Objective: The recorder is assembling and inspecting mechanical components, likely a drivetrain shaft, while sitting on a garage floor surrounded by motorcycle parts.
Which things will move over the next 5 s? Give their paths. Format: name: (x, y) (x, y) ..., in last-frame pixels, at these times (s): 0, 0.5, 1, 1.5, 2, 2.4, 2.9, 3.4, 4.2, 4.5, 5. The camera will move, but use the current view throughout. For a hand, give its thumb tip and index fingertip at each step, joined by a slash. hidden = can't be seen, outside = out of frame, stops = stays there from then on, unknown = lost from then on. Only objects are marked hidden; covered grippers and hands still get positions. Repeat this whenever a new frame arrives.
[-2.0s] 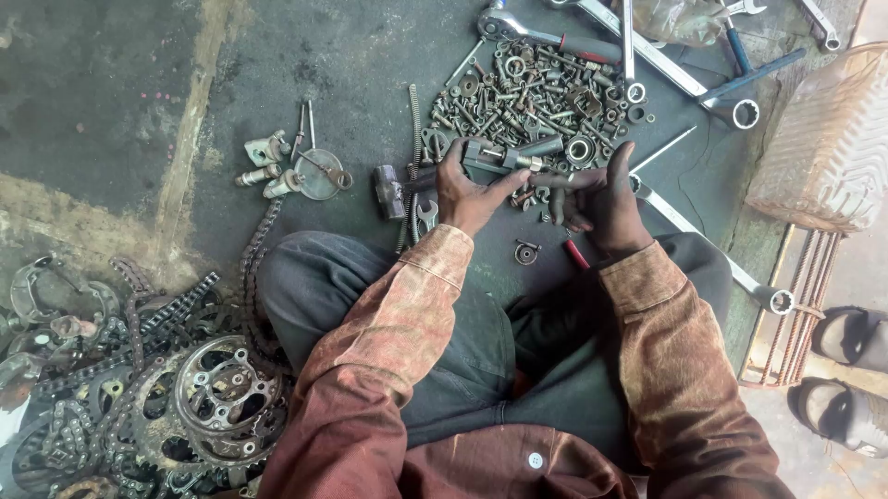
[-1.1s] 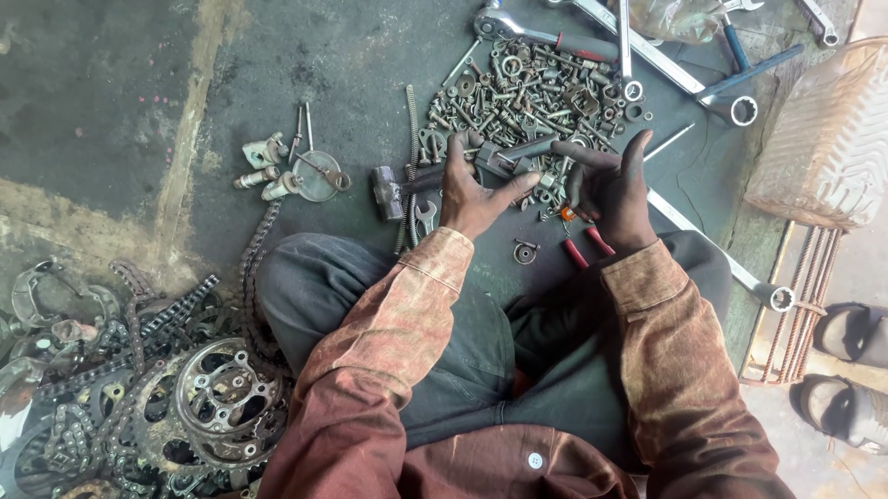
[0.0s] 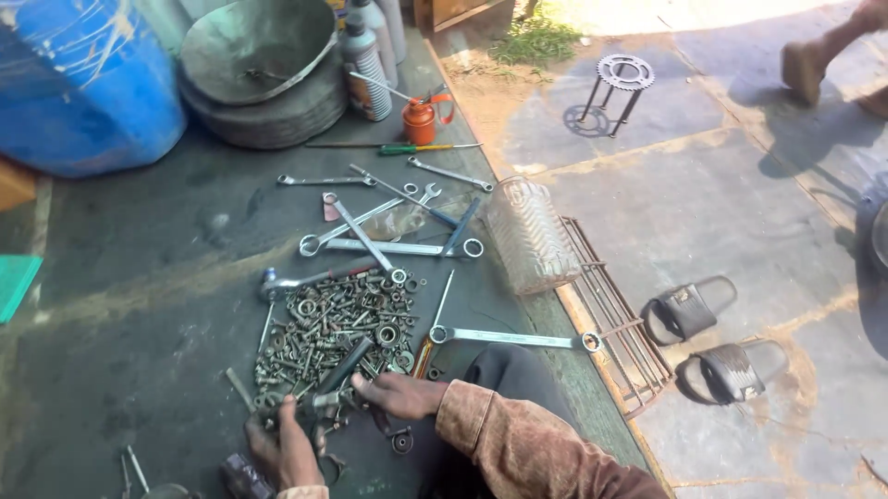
chain breaker tool with T-handle: (302, 408) (304, 404) (299, 407) (313, 404) (321, 403) (320, 407) (305, 402) (328, 388) (325, 401) stops
left hand: (289, 395)/(280, 404) (284, 401)/(292, 402) (282, 402)/(287, 402) (302, 397)/(302, 397) (310, 394)/(314, 396) (294, 398)/(278, 404) (280, 393)/(291, 406) (313, 381)/(298, 397) (312, 389)/(340, 414) (302, 388)/(288, 416) (297, 396)/(290, 421)
right hand: (358, 375)/(386, 411) (356, 396)/(398, 441) (360, 399)/(345, 445) (374, 377)/(340, 426) (372, 348)/(343, 369) (360, 369)/(367, 393) (362, 462)/(369, 417) (362, 418)/(388, 428) (362, 414)/(381, 421) (359, 456)/(369, 428) (375, 478)/(337, 437)

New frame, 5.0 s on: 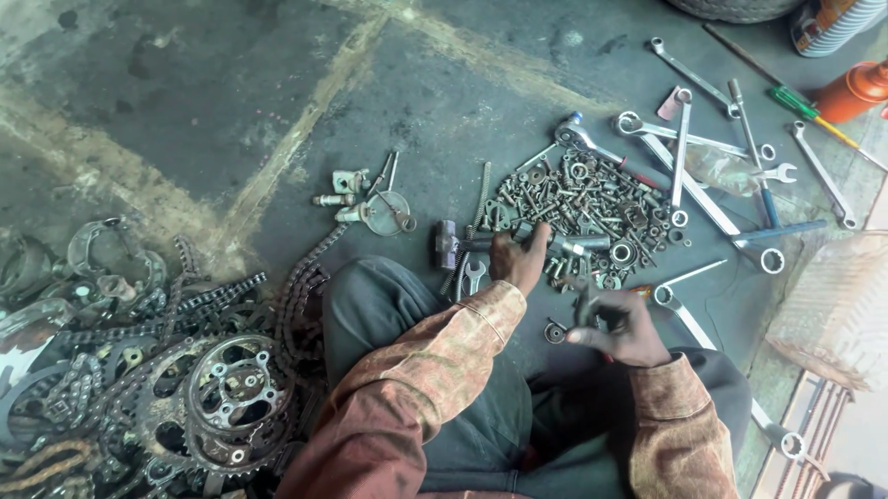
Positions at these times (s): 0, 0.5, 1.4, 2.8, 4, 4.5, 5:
chain breaker tool with T-handle: (549, 244) (562, 257) (548, 245) (560, 248) (548, 245) (560, 251) (558, 259)
left hand: (542, 226)/(505, 237) (565, 242)/(530, 243) (559, 231)/(517, 232) (588, 248)/(543, 239) (593, 257)/(575, 252) (595, 269)/(532, 238) (593, 289)/(541, 240)
right hand: (565, 336)/(562, 282) (573, 316)/(592, 277) (560, 323)/(587, 241) (572, 302)/(606, 234) (561, 323)/(571, 312) (609, 291)/(614, 252) (657, 247)/(613, 242)

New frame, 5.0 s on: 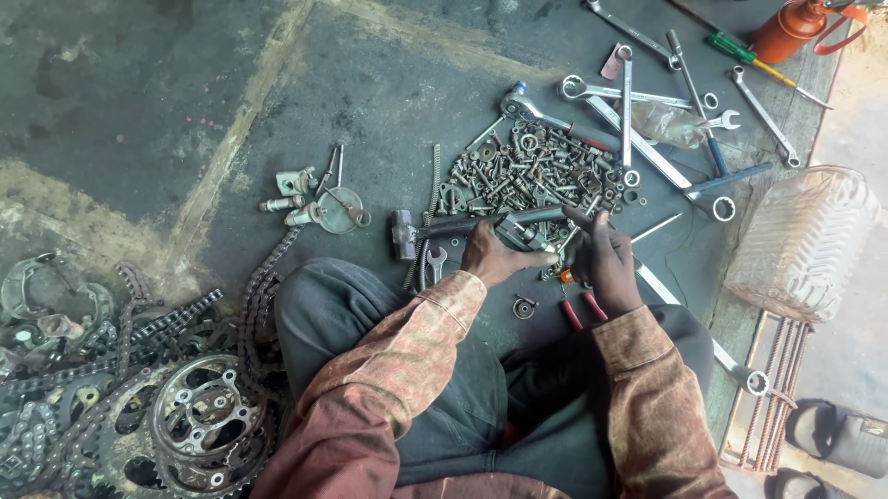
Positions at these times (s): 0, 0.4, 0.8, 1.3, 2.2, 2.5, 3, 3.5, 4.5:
chain breaker tool with T-handle: (513, 234) (511, 236) (504, 229) (497, 213) (491, 214) (499, 221) (518, 237) (524, 243) (509, 226)
left hand: (550, 261)/(498, 215) (552, 267)/(530, 236) (542, 259)/(528, 239) (528, 231)/(479, 208) (526, 226)/(458, 204) (537, 242)/(480, 216) (550, 263)/(510, 225) (563, 269)/(548, 232) (542, 248)/(496, 222)
right hand: (606, 213)/(565, 211) (588, 210)/(553, 214) (564, 218)/(538, 261) (552, 222)/(537, 284) (574, 237)/(563, 210) (554, 250)/(558, 207) (591, 218)/(592, 212) (566, 229)/(577, 220) (524, 268)/(568, 198)

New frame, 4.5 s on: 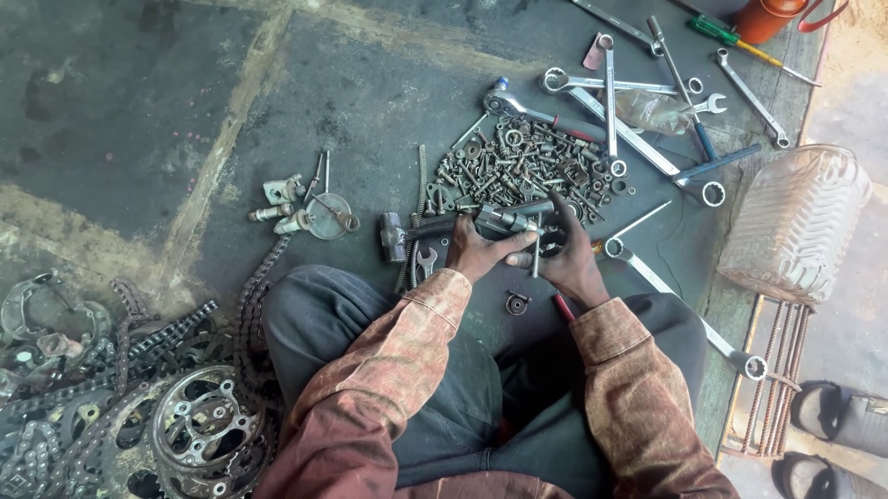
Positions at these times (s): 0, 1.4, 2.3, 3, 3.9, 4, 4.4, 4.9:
chain breaker tool with T-handle: (495, 222) (507, 222) (508, 231) (505, 229) (494, 223) (493, 222) (496, 224) (419, 197)
left hand: (529, 242)/(485, 218) (516, 209)/(501, 235) (536, 226)/(530, 230) (518, 208)/(512, 232) (525, 239)/(469, 218) (524, 239)/(465, 220) (533, 239)/(485, 229) (434, 191)/(435, 190)
right hand: (512, 263)/(552, 191) (520, 274)/(561, 195) (563, 215)/(597, 186) (522, 256)/(563, 190) (550, 215)/(523, 245) (550, 215)/(527, 247) (551, 215)/(528, 252) (555, 216)/(529, 229)

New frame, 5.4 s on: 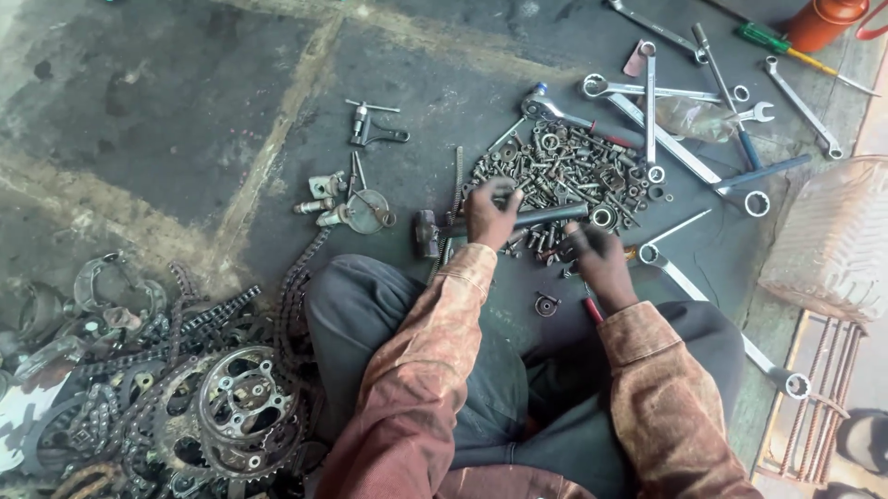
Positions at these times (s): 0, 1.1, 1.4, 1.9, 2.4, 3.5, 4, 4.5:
small steel bolt: hidden hidden (537, 169) (579, 236) (560, 246) stops
left hand: (517, 192)/(511, 182) (534, 161)/(539, 158) (538, 167)/(546, 155) (556, 246)/(570, 234) (545, 250)/(553, 237) (555, 246)/(553, 237) stops
right hand: (572, 226)/(569, 230) (533, 269)/(540, 253) (568, 224)/(575, 212) (602, 252)/(592, 227) (585, 245)/(573, 250) (568, 258)/(569, 245) (570, 258)/(576, 239) (568, 259)/(574, 239)

